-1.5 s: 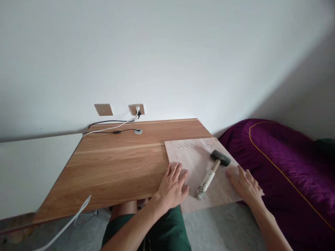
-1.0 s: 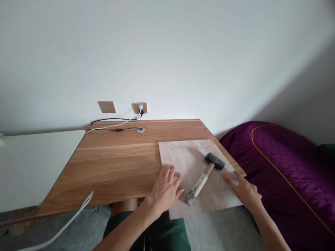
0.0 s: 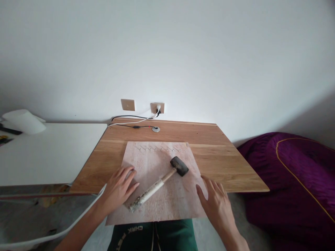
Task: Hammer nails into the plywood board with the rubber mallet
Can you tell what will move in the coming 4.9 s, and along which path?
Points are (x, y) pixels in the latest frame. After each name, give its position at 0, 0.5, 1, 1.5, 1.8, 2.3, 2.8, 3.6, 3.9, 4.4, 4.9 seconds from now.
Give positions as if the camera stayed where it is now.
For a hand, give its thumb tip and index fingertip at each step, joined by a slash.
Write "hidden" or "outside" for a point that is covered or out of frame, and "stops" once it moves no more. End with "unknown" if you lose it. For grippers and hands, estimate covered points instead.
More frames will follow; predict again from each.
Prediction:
rubber mallet: (164, 180) (164, 182) (169, 187) (177, 191) stops
left hand: (137, 183)/(137, 174) (150, 158)/(150, 148) (148, 157)/(148, 148) (143, 154)/(145, 148) (138, 152)/(142, 149) (138, 151)/(142, 149) (139, 150)/(142, 150) (141, 150)/(143, 151) (147, 154)/(147, 155) (143, 152)/(147, 149) (145, 150)/(147, 150)
right hand: (197, 186)/(197, 178) (162, 189)/(160, 177) (167, 193)/(167, 181) (155, 172)/(153, 159) (152, 169)/(152, 160) stops

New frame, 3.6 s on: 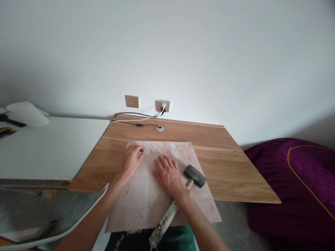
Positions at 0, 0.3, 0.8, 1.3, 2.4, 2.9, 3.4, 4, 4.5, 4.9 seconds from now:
left hand: (143, 150)/(145, 151) (149, 155)/(149, 156) (145, 152)/(150, 149) (148, 150)/(149, 150) (148, 157)/(154, 154) (151, 149)/(157, 150) (153, 149)/(153, 151) (151, 157)/(150, 160) (156, 149)/(160, 150) (155, 149)/(159, 151)

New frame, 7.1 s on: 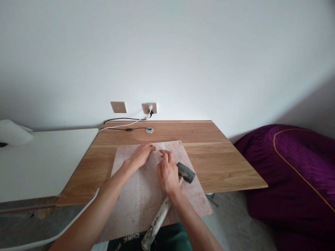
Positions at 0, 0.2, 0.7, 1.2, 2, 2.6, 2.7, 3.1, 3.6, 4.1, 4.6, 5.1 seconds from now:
left hand: (152, 151)/(155, 154) (152, 150)/(153, 155) (154, 152)/(151, 156) (160, 151)/(160, 153) (157, 161)/(156, 162) (165, 150)/(168, 152) (166, 149)/(167, 153) (166, 148)/(165, 154) (168, 147)/(166, 148) (165, 151)/(165, 151) (174, 148)/(174, 153) (162, 162)/(161, 164)
right hand: (164, 162)/(158, 151) (162, 161)/(158, 152) (160, 160)/(159, 150) (166, 162)/(164, 150) (165, 161)/(164, 151) (172, 166)/(171, 157) (172, 165)/(171, 156) (171, 165)/(169, 156) (171, 165)/(169, 155) (176, 167)/(175, 163) stops

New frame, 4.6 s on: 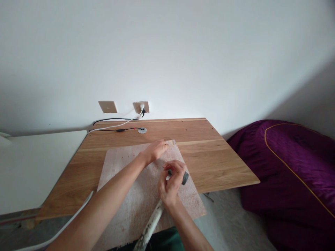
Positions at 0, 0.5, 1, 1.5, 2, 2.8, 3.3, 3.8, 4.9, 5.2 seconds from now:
plywood board: (143, 190) (143, 190) (143, 190) (143, 190) (143, 190) (143, 190) (144, 186) (109, 187) (106, 187) (115, 186)
rubber mallet: (162, 199) (162, 199) (162, 199) (162, 199) (159, 204) (134, 202) (51, 221) stops
left hand: (167, 149)/(167, 153) (155, 164)/(154, 166) (116, 186)/(121, 176) (129, 176)/(136, 171) (117, 181)/(122, 175) (99, 229)/(100, 206) (111, 246)/(105, 212) (60, 218)/(64, 198) (52, 204)/(52, 193) (67, 203)/(64, 193)
right hand: (167, 171)/(166, 166) (167, 170)/(166, 166) (151, 167)/(146, 160) (147, 167)/(140, 161) (172, 200)/(156, 193) (152, 199)/(135, 195) (189, 191)/(189, 183) (151, 194)/(152, 184) (148, 192)/(148, 185) (157, 191)/(157, 185)

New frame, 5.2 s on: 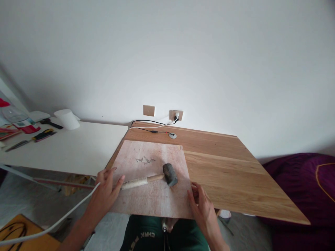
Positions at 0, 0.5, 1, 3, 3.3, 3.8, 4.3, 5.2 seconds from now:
plywood board: (152, 176) (179, 189) (180, 193) (176, 190) stops
rubber mallet: (150, 179) (150, 179) (150, 179) (215, 201) (220, 202) (221, 196) (220, 191) (218, 192)
small metal nail: hidden hidden hidden hidden (191, 157) (200, 159) (199, 160) (198, 162)
left hand: (121, 177)/(117, 170) (146, 194)/(145, 183) (147, 196)/(146, 187) (162, 163)/(170, 165) (190, 160)/(192, 158) (199, 161)/(201, 160) (200, 162)/(200, 162) (197, 166)/(199, 164)
right hand: (190, 191)/(188, 187) (226, 207)/(227, 200) (230, 209)/(230, 204) (206, 198)/(198, 199) stops

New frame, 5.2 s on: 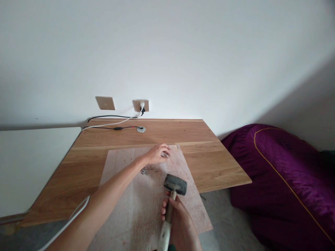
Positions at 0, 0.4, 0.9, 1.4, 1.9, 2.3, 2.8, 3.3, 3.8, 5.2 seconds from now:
rubber mallet: (170, 208) (175, 201) (181, 194) stops

